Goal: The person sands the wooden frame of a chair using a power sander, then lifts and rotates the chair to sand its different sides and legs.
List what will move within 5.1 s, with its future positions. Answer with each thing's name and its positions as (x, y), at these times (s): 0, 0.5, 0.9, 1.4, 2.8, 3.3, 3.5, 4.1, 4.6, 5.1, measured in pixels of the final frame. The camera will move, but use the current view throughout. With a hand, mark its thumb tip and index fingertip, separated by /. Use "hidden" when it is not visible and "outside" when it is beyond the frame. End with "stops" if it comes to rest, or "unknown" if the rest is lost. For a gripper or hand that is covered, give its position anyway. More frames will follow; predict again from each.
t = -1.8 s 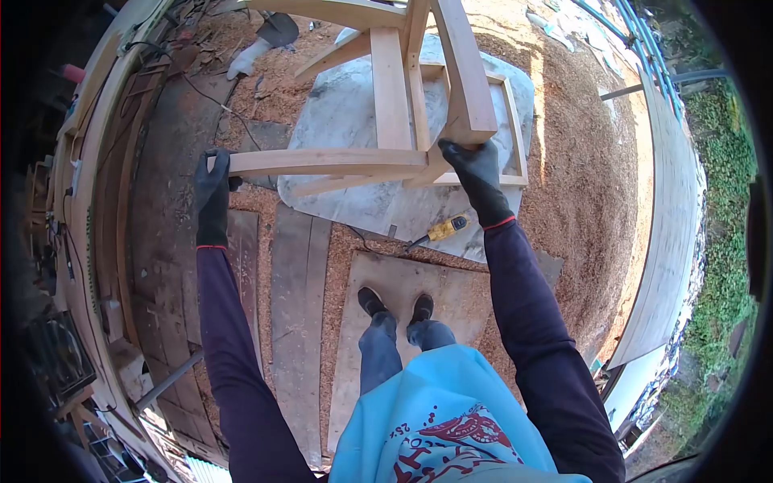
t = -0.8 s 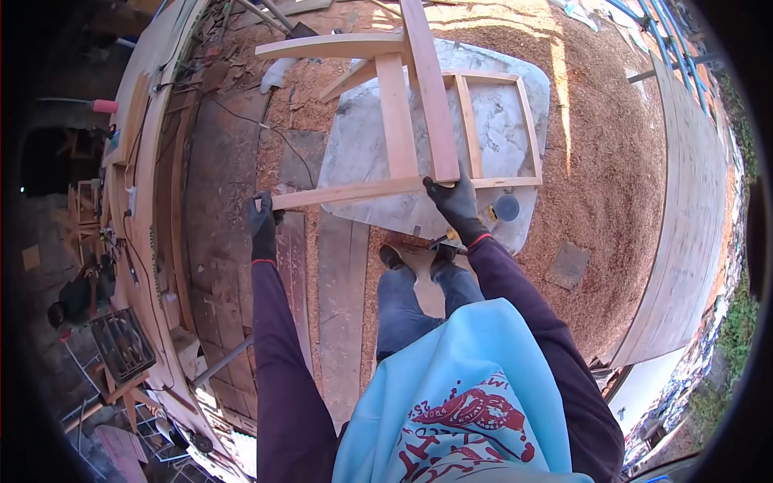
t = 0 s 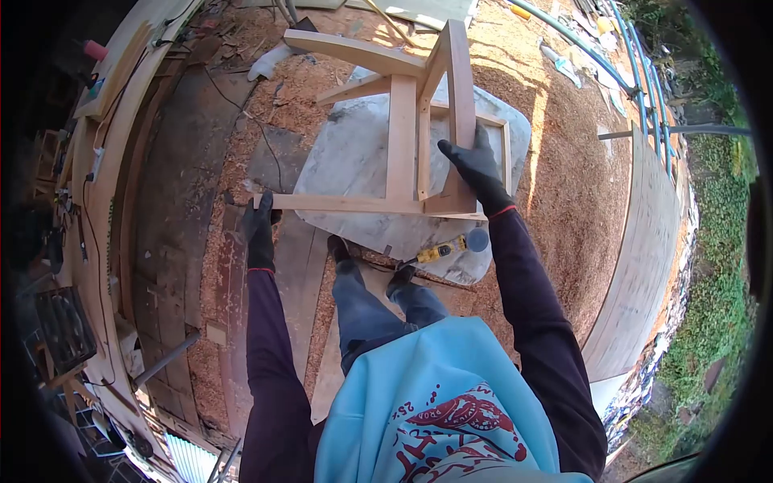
wooden chair frame: (403, 139) (390, 134) (389, 122) (386, 44) (292, 104) (324, 134) (338, 154) (366, 184) stops
left hand: (266, 193)/(271, 197) (267, 193)/(275, 187) (245, 157)/(250, 153) outside (244, 113)/(246, 108) (325, 182)/(318, 171) (361, 222)/(358, 212) (407, 244)/(401, 232) (432, 262)/(430, 244) (447, 270)/(443, 266)
right hand: (445, 141)/(474, 119) (445, 140)/(473, 122) (451, 89)/(460, 88) (498, 111)/(489, 114) (372, 126)/(372, 135) (383, 169)/(388, 174) (393, 193)/(399, 198) (439, 251)/(435, 253) (447, 258)/(444, 252) (452, 255)/(439, 245)

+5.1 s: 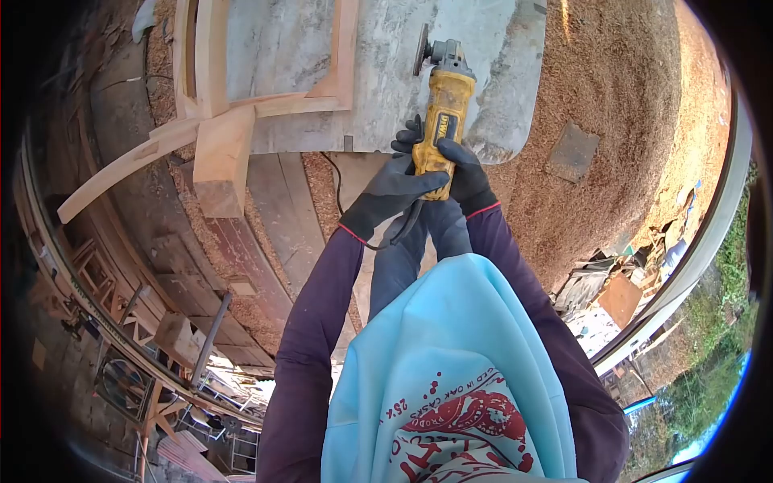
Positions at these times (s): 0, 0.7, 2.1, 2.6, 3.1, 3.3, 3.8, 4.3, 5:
yellow power sander: (446, 111) (433, 111) (398, 9) (389, 11) (386, 20) (388, 24) (390, 40) (387, 63) (383, 50)
left hand: (440, 176)/(436, 160) (467, 134)/(440, 118) (415, 4)/(399, 6) (406, 4)/(390, 10) (402, 11)/(389, 16) (404, 19)/(390, 23) (406, 34)/(392, 39) (405, 57)/(392, 61) (401, 44)/(388, 49)
right hand: (443, 140)/(414, 122) (435, 174)/(437, 136) (411, 38)/(408, 20) (402, 34)/(402, 19) unknown

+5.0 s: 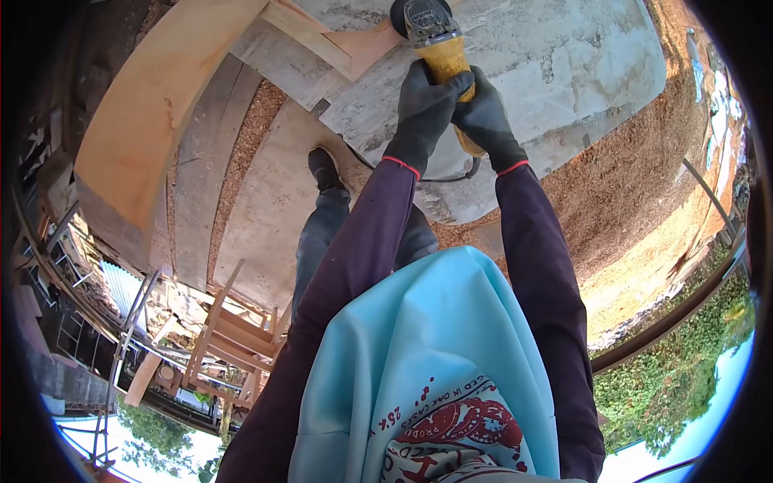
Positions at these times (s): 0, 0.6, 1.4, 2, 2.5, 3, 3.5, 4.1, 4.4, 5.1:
yellow power sander: (446, 63) (461, 64) (431, 75) (457, 51) outside (536, 7) (436, 71) (508, 21) outside (465, 47)
left hand: (469, 77)/(448, 65) (483, 78)/(461, 65) (456, 89)/(436, 79) (484, 65)/(464, 55) (567, 13)/(552, 6) (558, 19)/(535, 7) (468, 81)/(448, 69) (530, 36)/(509, 26) (569, 8)/outside (493, 59)/(473, 50)
right hand: (439, 100)/(453, 77) (450, 100)/(463, 77) (428, 115)/(443, 88) (450, 90)/(466, 70) (525, 23)/(535, 18) (520, 30)/(530, 23) (439, 110)/(453, 82) (495, 56)/(507, 39) (533, 18)/(539, 10) (457, 87)/(472, 65)

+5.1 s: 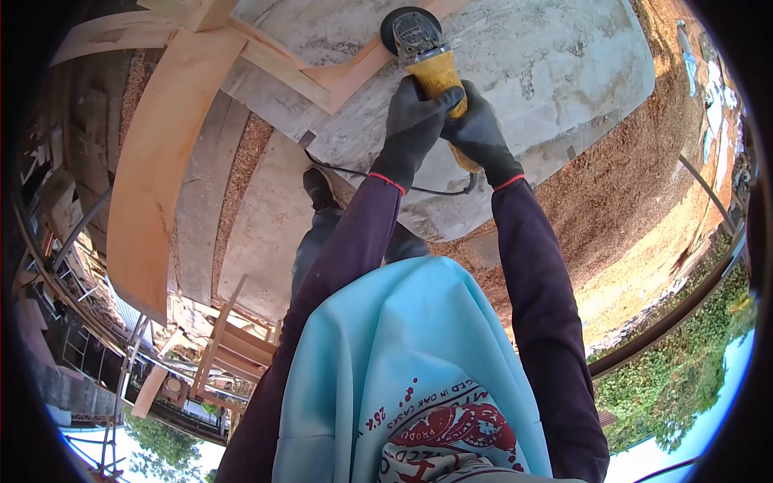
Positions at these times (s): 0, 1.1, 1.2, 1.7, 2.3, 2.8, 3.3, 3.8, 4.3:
yellow power sander: (436, 76) (524, 13) (518, 14) (426, 88) (461, 46) (526, 12) (455, 70) (375, 133) (458, 66)
left hand: (462, 89)/(445, 78) (543, 20)/(514, 8) (541, 23)/(513, 11) (446, 102)/(429, 90) (483, 62)/(465, 52) (542, 16)/(510, 4) (475, 88)/(455, 74) (392, 145)/(381, 129) (475, 82)/(457, 69)
right hand: (429, 117)/(446, 92) (504, 36)/(513, 25) (501, 39)/(510, 27) (421, 130)/(436, 102) (447, 87)/(464, 65) (507, 31)/(515, 22) (442, 108)/(458, 87) (380, 171)/(393, 139) (445, 105)/(462, 83)

